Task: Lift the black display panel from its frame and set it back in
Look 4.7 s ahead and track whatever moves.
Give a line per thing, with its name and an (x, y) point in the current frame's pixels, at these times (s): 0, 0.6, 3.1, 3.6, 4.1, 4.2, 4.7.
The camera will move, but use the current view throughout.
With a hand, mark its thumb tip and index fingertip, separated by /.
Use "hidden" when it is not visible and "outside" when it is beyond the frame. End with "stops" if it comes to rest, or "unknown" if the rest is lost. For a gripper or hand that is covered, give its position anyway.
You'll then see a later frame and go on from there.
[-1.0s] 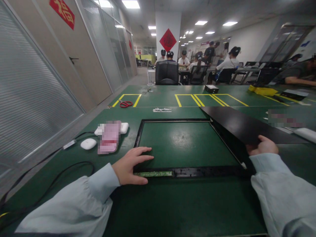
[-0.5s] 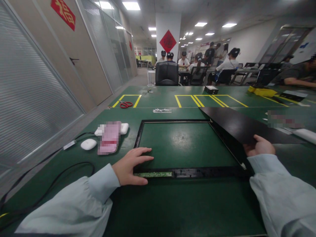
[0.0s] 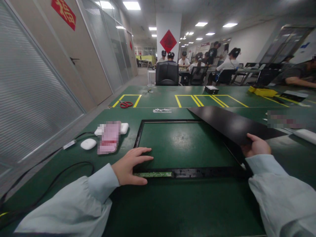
black display panel: (232, 125) (217, 125) hidden (205, 128) (198, 127) (193, 121) (196, 117)
left hand: (145, 185)/(153, 159) (145, 184)/(153, 155) (146, 136)/(144, 127) (145, 141)/(145, 139) (143, 143)/(142, 139) (140, 140)/(137, 138) (144, 143)/(136, 141)
right hand: (244, 135)/(250, 133) (235, 137)/(239, 134) unknown

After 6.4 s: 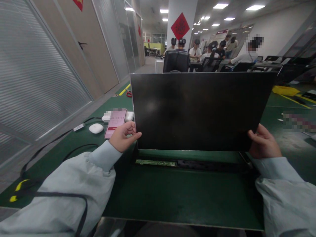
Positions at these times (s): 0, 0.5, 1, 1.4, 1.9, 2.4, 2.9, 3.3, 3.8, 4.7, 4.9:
black display panel: (197, 113) (195, 115) (195, 116) (194, 118) (194, 118) (192, 120) (191, 122) (190, 124) (186, 124) (186, 127) (187, 127)
left hand: (145, 135)/(137, 132) (143, 137)/(135, 135) (143, 139)/(135, 137) (143, 139)/(134, 138) (143, 139)/(134, 138) (144, 139)/(135, 138) (144, 139)/(140, 135) (146, 138)/(146, 132) (143, 137)/(141, 131) stops
right hand: (244, 130)/(245, 121) (242, 131)/(245, 125) (242, 132)/(245, 126) (240, 132)/(244, 127) (239, 134)/(243, 129) (237, 133)/(241, 130) (234, 135)/(238, 130) (233, 135)/(236, 130) (230, 134)/(234, 131) (228, 136)/(228, 126) (228, 137)/(229, 128)

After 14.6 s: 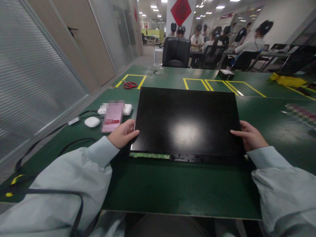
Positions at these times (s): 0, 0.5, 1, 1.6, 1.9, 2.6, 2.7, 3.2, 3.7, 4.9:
black display panel: (187, 120) (187, 120) (186, 122) (184, 126) (184, 126) (183, 128) (183, 128) (183, 128) (183, 129) (181, 130)

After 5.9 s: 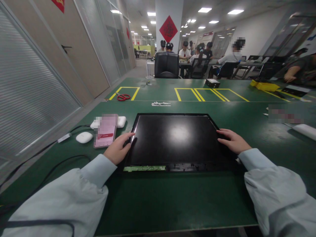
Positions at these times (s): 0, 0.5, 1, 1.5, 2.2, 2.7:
black display panel: (175, 138) (175, 138) (176, 136) (177, 135) (182, 132) (184, 128)
black display frame with green circuit board: (183, 167) (183, 167) (182, 163) (182, 161) (184, 158) (188, 156)
left hand: (131, 143)/(135, 134) (149, 179)/(148, 169) (147, 166)/(151, 162) (146, 163)/(150, 160) (143, 161)/(149, 161) (149, 157)/(163, 145)
right hand: (217, 138)/(214, 133) (217, 139)/(214, 133) (216, 138)/(214, 133) (224, 135)/(224, 133) unknown

